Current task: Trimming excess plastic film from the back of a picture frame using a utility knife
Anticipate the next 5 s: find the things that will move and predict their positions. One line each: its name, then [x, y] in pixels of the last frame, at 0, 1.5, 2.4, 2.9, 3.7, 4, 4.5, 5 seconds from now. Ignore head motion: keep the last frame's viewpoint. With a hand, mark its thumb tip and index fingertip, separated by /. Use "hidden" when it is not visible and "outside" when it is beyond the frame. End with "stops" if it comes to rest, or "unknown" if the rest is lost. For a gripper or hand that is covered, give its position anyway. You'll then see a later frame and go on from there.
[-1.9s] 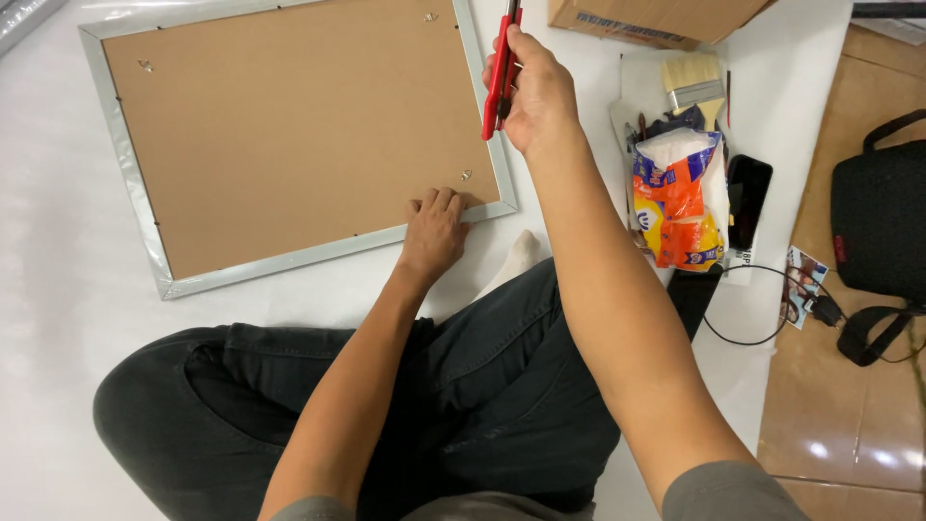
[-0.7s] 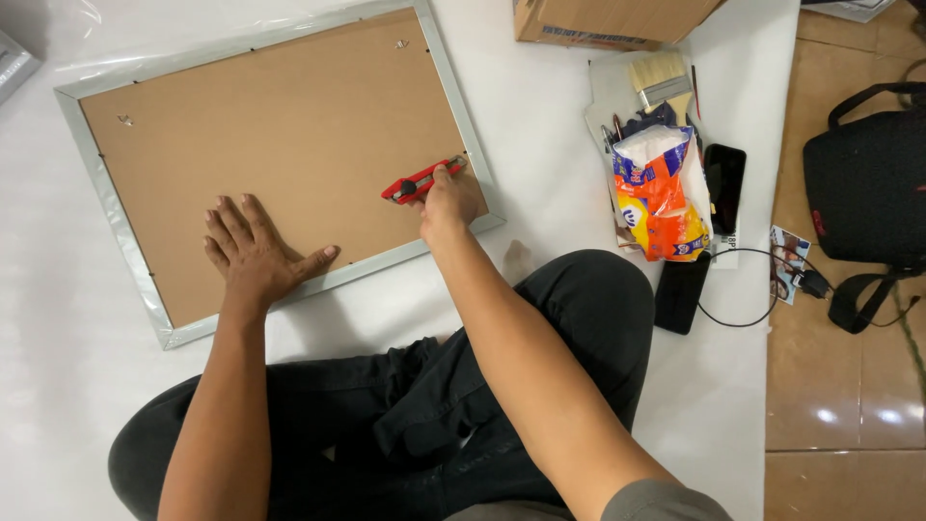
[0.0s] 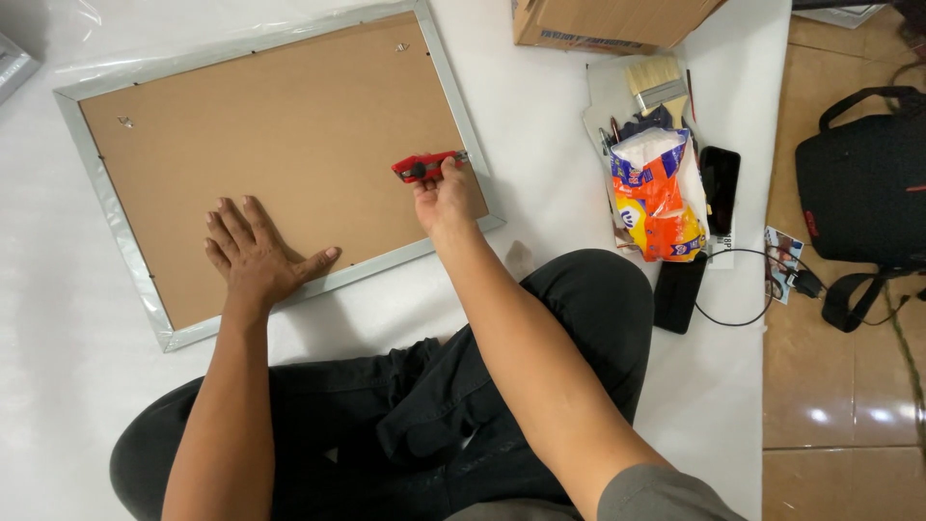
red utility knife: [428, 165] [443, 144] [391, 96] [381, 68] [412, 30] [427, 46] [420, 48] [435, 44]
left hand: [339, 250]/[249, 198] [317, 219]/[256, 167] [332, 214]/[256, 162] stops
right hand: [456, 154]/[443, 159] [465, 163]/[480, 158] [418, 79]/[413, 89] [416, 64]/[412, 69] [403, 48]/[419, 65] [436, 70]/[457, 67] [436, 69]/[454, 63] [442, 66]/[462, 64]

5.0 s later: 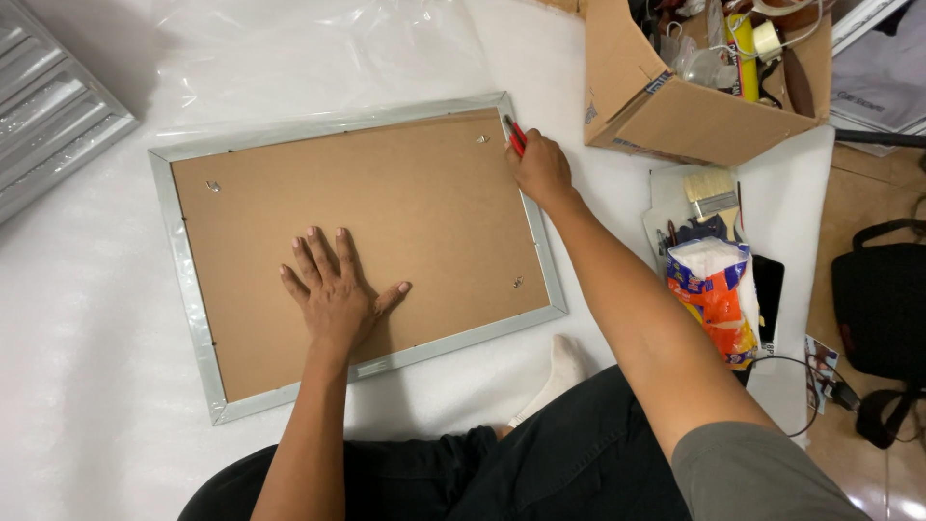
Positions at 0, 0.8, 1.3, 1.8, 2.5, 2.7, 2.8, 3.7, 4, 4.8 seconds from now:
red utility knife: [518, 140] [565, 208] stops
left hand: [410, 288]/[340, 231] [397, 328]/[398, 324] [417, 356]/[405, 336] [422, 358]/[403, 330] [420, 359]/[404, 334] [419, 359]/[403, 334] [419, 360]/[403, 335] [422, 368]/[409, 295] [431, 361]/[411, 299] [428, 360]/[410, 300]
right hand: [512, 152]/[527, 151] [547, 258]/[537, 235] [515, 272]/[516, 262] [519, 278]/[515, 269] [522, 273]/[526, 269] [526, 280]/[527, 279] [524, 281]/[525, 280] [524, 273]/[526, 271] [522, 277]/[526, 272] [518, 281]/[520, 274]

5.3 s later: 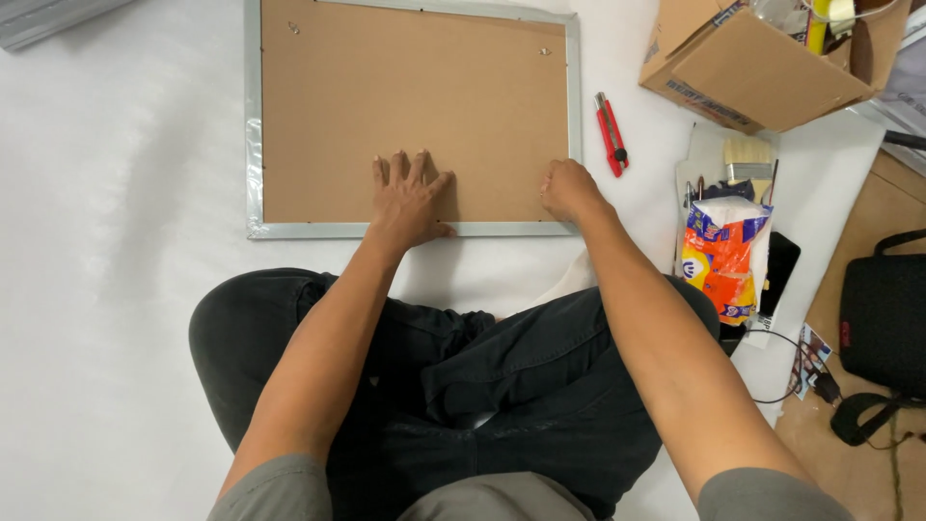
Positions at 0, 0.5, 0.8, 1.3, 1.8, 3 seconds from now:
silver picture frame with brown backing: [414, 117] [410, 123] [414, 121] [414, 119] [412, 117] [434, 126]
left hand: [450, 235]/[447, 176] [291, 160]/[269, 146] [261, 173]/[232, 176] [261, 170]/[233, 175] [254, 169]/[231, 174] [292, 81]/[257, 81]
right hand: [547, 189]/[550, 192] [543, 200]/[552, 203] [546, 195]/[551, 203] [549, 191]/[551, 202] [552, 188]/[554, 199] [571, 66]/[570, 67]

